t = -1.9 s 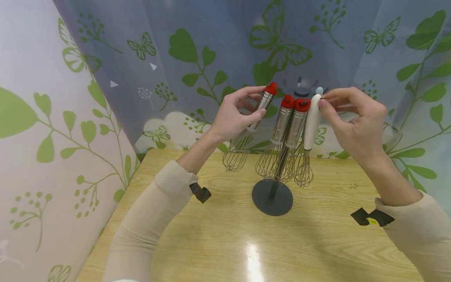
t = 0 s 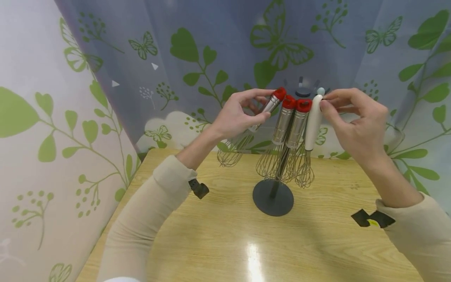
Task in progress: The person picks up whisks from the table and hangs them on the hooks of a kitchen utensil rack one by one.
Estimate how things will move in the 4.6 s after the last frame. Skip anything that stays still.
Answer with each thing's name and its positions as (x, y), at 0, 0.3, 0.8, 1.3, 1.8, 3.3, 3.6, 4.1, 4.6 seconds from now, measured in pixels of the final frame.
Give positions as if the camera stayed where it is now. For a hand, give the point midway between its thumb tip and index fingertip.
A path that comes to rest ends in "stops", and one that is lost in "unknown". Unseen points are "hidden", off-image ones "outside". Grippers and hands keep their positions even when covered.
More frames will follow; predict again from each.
steel whisk with red cap: (254, 127) (255, 126) (259, 127) (262, 128) (264, 128) (273, 125) stops

